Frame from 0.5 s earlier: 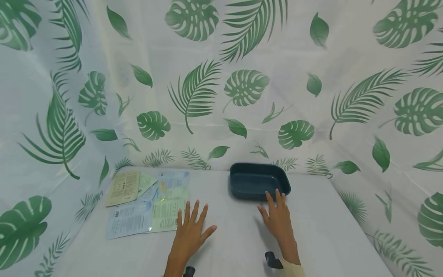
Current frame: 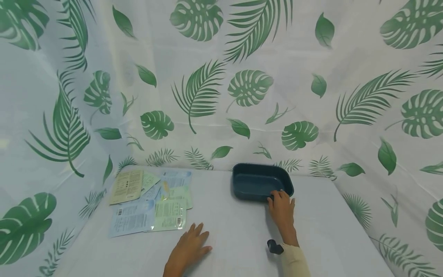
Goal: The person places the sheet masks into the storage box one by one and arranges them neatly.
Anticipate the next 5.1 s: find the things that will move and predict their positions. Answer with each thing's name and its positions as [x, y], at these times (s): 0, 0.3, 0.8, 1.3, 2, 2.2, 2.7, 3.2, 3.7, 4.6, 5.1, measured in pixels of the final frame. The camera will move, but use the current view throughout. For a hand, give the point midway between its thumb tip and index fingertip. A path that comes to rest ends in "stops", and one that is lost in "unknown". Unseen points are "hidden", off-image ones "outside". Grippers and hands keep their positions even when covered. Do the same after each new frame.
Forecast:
dark blue storage box: [262, 182] [259, 185] [246, 198] [238, 217] [238, 221] stops
pale green sheet mask packet: [170, 215] [170, 215] [170, 215] [170, 215] [168, 214] [167, 214] [172, 220] [174, 220] [168, 224] [191, 212] [221, 214]
blue floral sheet mask packet: [133, 218] [133, 218] [133, 218] [133, 218] [124, 218] [118, 221] stops
left hand: [217, 240] [216, 242] [216, 243] [191, 226] [175, 224] [173, 222] [176, 223] [165, 227] [158, 227] [186, 214] [218, 212]
right hand: [277, 196] [271, 200] [259, 215] [251, 239] [273, 223] stops

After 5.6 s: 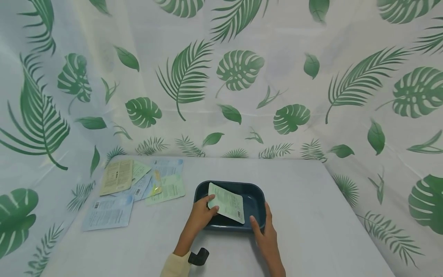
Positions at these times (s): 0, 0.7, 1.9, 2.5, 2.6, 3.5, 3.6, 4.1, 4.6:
pale green sheet mask packet: [226, 203] [236, 209] stops
left hand: [224, 201] [230, 211] [233, 210] [232, 206] [232, 206] [232, 207] [232, 207] [230, 206] [212, 219]

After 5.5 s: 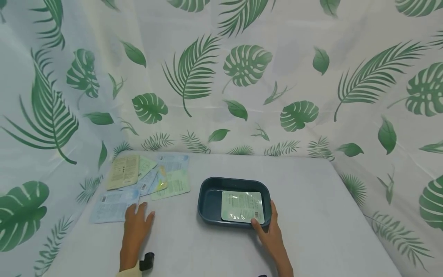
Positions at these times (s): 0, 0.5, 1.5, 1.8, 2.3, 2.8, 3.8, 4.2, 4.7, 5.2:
blue floral sheet mask packet: [115, 206] [116, 206] [122, 206] [125, 209] [132, 208] [145, 208] [211, 194] [220, 194] [231, 197] [234, 200]
left hand: [157, 207] [121, 213] [124, 213] [120, 211] [126, 209] [147, 200] [201, 186] [215, 185] [229, 189] [235, 195]

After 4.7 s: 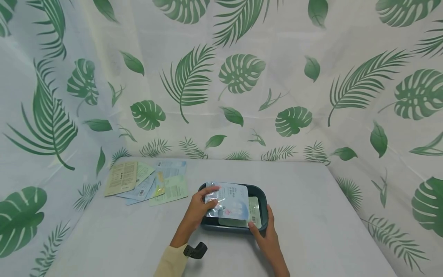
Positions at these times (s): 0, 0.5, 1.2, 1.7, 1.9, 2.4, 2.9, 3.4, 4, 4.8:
blue floral sheet mask packet: [227, 202] [230, 204] [236, 210] [235, 212] [235, 210] [238, 212] stops
left hand: [226, 194] [232, 200] [236, 204] [227, 203] [228, 203] [233, 211] [235, 216] stops

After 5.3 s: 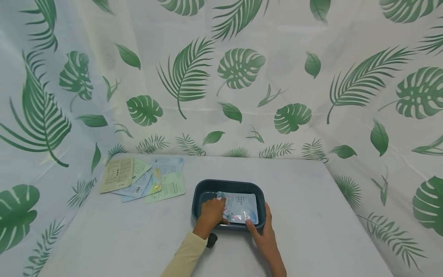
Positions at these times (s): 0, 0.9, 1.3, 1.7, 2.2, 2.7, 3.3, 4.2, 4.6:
yellow-green sheet mask packet: [167, 187] [167, 187] [167, 187] [167, 187] [168, 187] [165, 194] [166, 206] [162, 212] [159, 205]
left hand: [234, 213] [234, 204] [216, 191] [189, 197] [188, 197] [190, 208] [172, 207] [161, 209] [159, 203]

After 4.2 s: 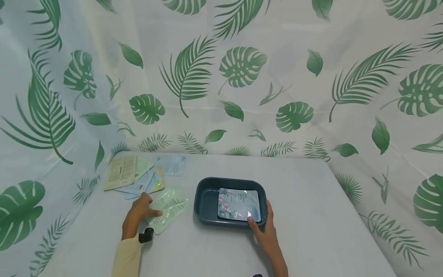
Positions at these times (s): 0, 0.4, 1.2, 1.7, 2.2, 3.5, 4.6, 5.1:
yellow-green sheet mask packet: [165, 209] [162, 203] [158, 184] [187, 183] [214, 192] [239, 202] stops
left hand: [164, 207] [161, 200] [157, 184] [183, 187] [212, 190] [240, 205] [234, 208] [234, 208]

